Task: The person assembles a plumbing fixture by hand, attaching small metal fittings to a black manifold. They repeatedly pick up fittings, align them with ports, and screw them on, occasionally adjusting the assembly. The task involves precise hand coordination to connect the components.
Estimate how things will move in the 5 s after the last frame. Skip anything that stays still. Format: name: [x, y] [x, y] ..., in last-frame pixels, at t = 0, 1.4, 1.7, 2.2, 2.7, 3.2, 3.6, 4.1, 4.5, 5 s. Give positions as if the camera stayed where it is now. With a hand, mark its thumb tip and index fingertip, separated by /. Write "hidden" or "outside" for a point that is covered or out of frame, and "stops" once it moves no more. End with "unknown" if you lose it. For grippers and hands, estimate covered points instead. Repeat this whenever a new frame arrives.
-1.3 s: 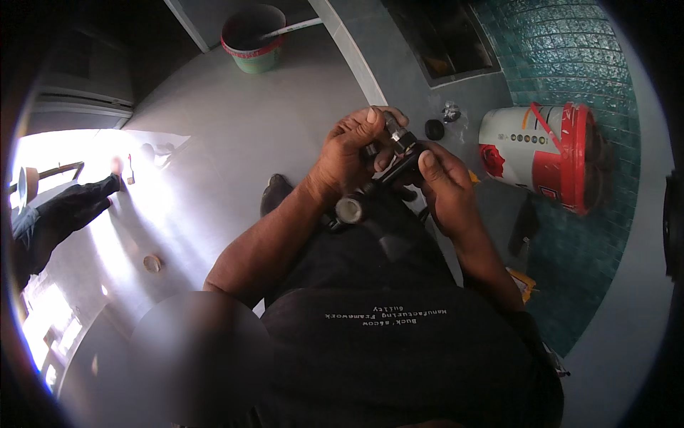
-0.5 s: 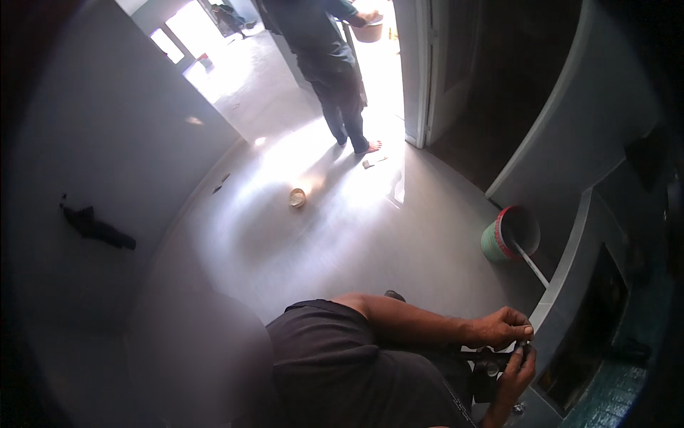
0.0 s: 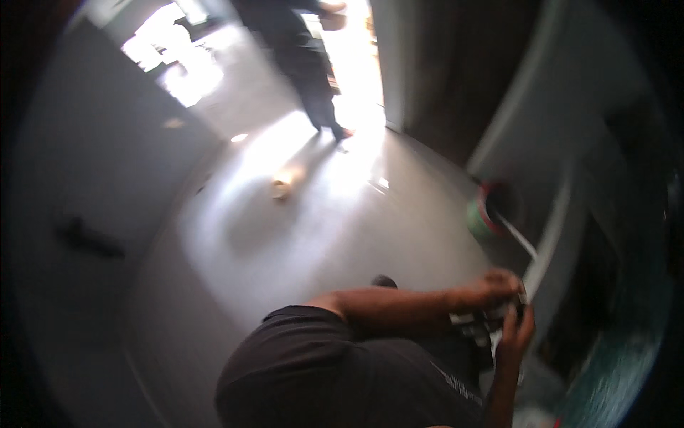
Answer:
black faucet manifold: [481, 325] [475, 342] [474, 339] [477, 334] [475, 334] [470, 340] [469, 325] [508, 341] [512, 340] [509, 348]
silver threaded fitting: [520, 296] [504, 310] [500, 313] [502, 315] [503, 317] [504, 319] [504, 304] [543, 344] [541, 345] [539, 349]
left hand: [510, 286]/[516, 288] [527, 298]/[501, 300] [527, 304]/[485, 305] [523, 298]/[495, 304] [527, 297]/[499, 307] [522, 303]/[497, 311] [525, 289]/[494, 301] [513, 295]/[496, 318] [521, 336]/[513, 338] [521, 328]/[513, 345]
right hand: [510, 304]/[513, 295] [495, 333]/[506, 326] [493, 330]/[505, 324] [498, 326]/[505, 320] [499, 322]/[510, 321] [498, 324]/[503, 324] [503, 312]/[498, 311] [537, 352]/[531, 343] [536, 361]/[527, 347] [533, 367]/[523, 358]

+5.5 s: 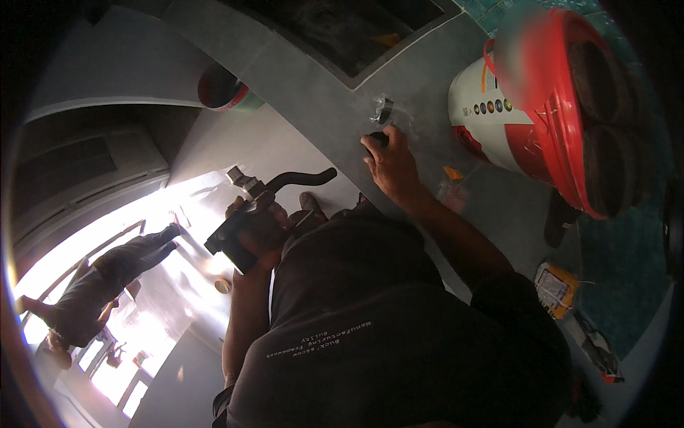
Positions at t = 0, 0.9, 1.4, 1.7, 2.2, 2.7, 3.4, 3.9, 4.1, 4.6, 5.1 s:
black faucet manifold: [248, 225] [247, 225] [245, 228] [229, 233] [195, 249] [195, 224] [212, 205] [217, 205] [219, 205] [222, 209] [229, 210]
silver threaded fitting: [237, 177] [230, 169] [219, 172] [205, 183] [167, 207] [169, 175] [198, 144] [206, 146] [206, 147] [209, 151] [222, 149]
black round flange cover: [377, 140] hidden hidden hidden hidden [355, 164] [372, 166] [340, 201] stops
shiny round flange cover: [383, 111] [383, 117] [384, 118] [391, 107] [388, 127] stops
small clear plastic bag: [402, 120] [402, 120] [402, 120] [402, 120] [402, 120] [402, 120] [402, 120] [416, 119] stops
left hand: [236, 201]/[264, 198] [237, 199]/[260, 196] [224, 217]/[241, 210] [205, 226]/[220, 220] [178, 238]/[190, 232] [185, 202]/[202, 203] [204, 176]/[230, 181] [209, 179]/[235, 183] [211, 180]/[236, 183] [214, 184]/[239, 191] [222, 183]/[249, 192]
right hand: [367, 158]/[367, 138] [391, 130]/[394, 92] [387, 113]/[402, 89] [397, 98]/[419, 78] [403, 116]/[442, 88] [390, 137]/[429, 96] [411, 149]/[429, 125] [421, 114]/[426, 100] [431, 110]/[434, 100] [429, 119]/[433, 99] [420, 120]/[436, 103]

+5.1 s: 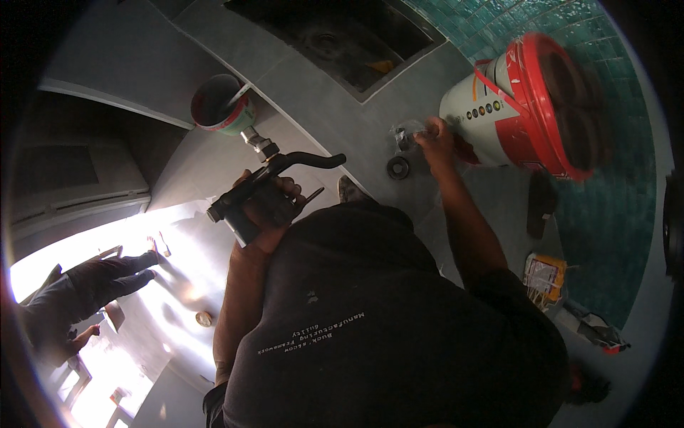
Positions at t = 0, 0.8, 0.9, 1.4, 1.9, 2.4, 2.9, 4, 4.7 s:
black faucet manifold: [252, 201] [255, 199] [255, 198] [266, 203] [293, 238] [289, 244] [297, 246] [295, 255] [292, 244]
silver threaded fitting: [252, 137] [257, 135] [257, 134] [301, 151] [369, 258] [361, 260] [368, 265] stops
silver threaded fitting: hidden hidden hidden hidden hidden hidden [278, 202] [280, 171] [281, 180]
left hand: [245, 174]/[278, 181] [249, 172]/[282, 181] [249, 171]/[282, 181] [248, 167]/[280, 172] [293, 210]/[308, 198] [276, 224]/[296, 214] [290, 231]/[281, 172] [284, 236]/[242, 152] [280, 200]/[281, 188]
right hand: [415, 133]/[428, 118] [415, 151]/[418, 142] [416, 148]/[418, 139] [437, 132]/[439, 125] [285, 175]/[260, 149] [309, 149]/[294, 142] [308, 174]/[291, 167] [296, 164]/[291, 157] [300, 179]/[298, 165]

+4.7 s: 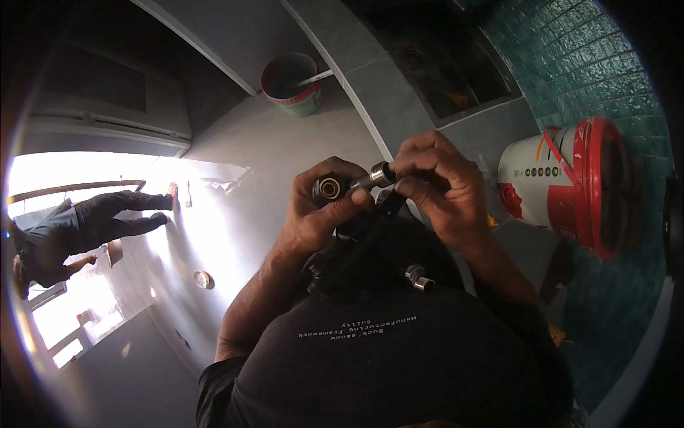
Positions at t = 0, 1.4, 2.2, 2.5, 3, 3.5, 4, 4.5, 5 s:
black faucet manifold: [361, 241] [357, 243] [361, 236] [361, 235] [358, 236] [364, 235] [361, 227] [354, 227] [352, 224]
silver threaded fitting: [422, 282] [417, 282] [418, 279] [420, 276] [417, 276] [425, 273] [426, 240] [419, 240] [415, 236]
silver threaded fitting: [374, 178] [376, 180] [380, 173] [381, 174] [373, 167] [406, 146] [365, 153] [363, 150] [356, 146]
left hand: [366, 195]/[365, 184] [366, 196]/[365, 185] [368, 187]/[367, 176] [369, 186]/[368, 176] [365, 182]/[366, 172] [362, 202]/[365, 172] [358, 191]/[353, 154] [352, 188]/[337, 149] [342, 171]/[333, 147]
right hand: [396, 184]/[398, 170] [397, 191]/[396, 175] [407, 171]/[401, 163] [405, 170]/[402, 164] [395, 174]/[386, 148] [417, 143]/[403, 116] [378, 156]/[369, 145] [361, 160]/[353, 144] [358, 157]/[353, 142]

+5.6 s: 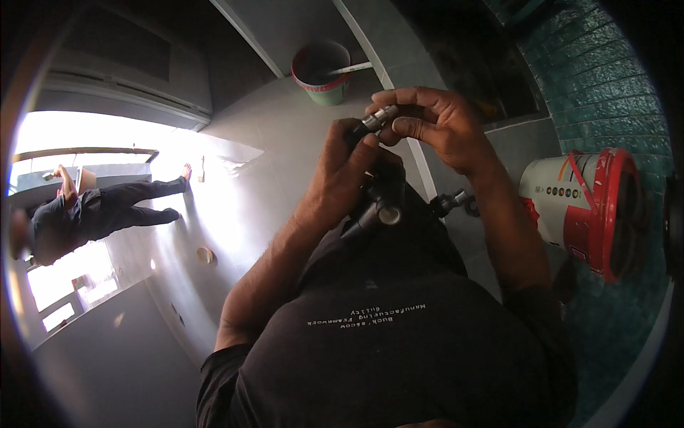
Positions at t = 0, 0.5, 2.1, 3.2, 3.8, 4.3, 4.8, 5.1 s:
black faucet manifold: [389, 195] [388, 210] [384, 216] [384, 207] [383, 202] [389, 204] [388, 205] [386, 209]
silver threaded fitting: [458, 198] [458, 198] [439, 181] [440, 175] [438, 166] [443, 165] stops
silver threaded fitting: [382, 117] [360, 129] [335, 161] [336, 156] [332, 153] [335, 151] [332, 154] [333, 158]
left hand: [374, 137]/[368, 131] [354, 152]/[362, 152] [316, 185]/[351, 178] [319, 179]/[347, 171] [316, 172]/[343, 166] [320, 169]/[348, 166] [316, 173]/[349, 171] [317, 176]/[347, 172]
right hand: [394, 124]/[382, 103] [367, 135]/[358, 113] [343, 159]/[325, 148] [343, 156]/[327, 145] [341, 152]/[324, 144] [341, 151]/[326, 143] [343, 156]/[326, 145] [343, 162]/[326, 149]

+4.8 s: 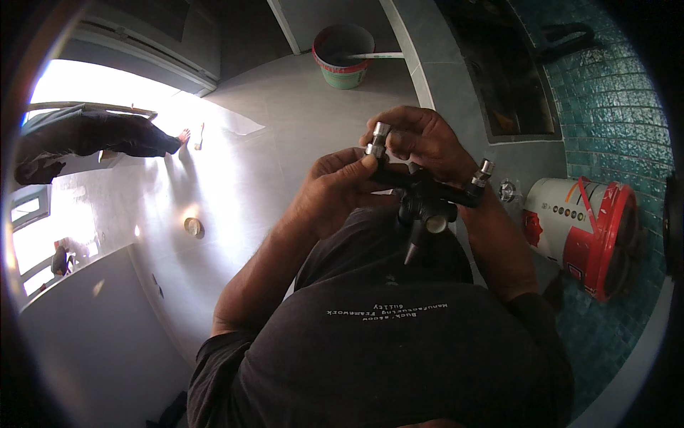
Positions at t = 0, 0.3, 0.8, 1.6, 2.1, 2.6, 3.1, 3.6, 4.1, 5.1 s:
black faucet manifold: [426, 198] [426, 202] [422, 202] [421, 201] [417, 198] [409, 193] [415, 191] [414, 190] [426, 194] [400, 183]
silver threaded fitting: [484, 170] [486, 172] [483, 169] [479, 167] [476, 162] [471, 156] [473, 156] [472, 154] [483, 161] [459, 141]
silver threaded fitting: [378, 136] [379, 140] [374, 141] [370, 145] [366, 143] [360, 140] [363, 139] [361, 139] [374, 141] [350, 141]
left hand: [361, 152]/[388, 157] [362, 156]/[387, 157] [359, 156]/[385, 158] [358, 158]/[385, 159] [363, 159]/[376, 160] [359, 151]/[377, 158] [362, 155]/[375, 154] [353, 152]/[381, 153] [363, 156]/[392, 155] [343, 155]/[373, 158]
right hand: [390, 140]/[373, 125] [388, 146]/[372, 129] [384, 146]/[368, 130] [380, 148]/[364, 134] [377, 146]/[359, 133] [369, 142]/[354, 131] [371, 142]/[355, 132] [372, 139]/[353, 129] [380, 136]/[363, 133] [425, 100]/[403, 102]

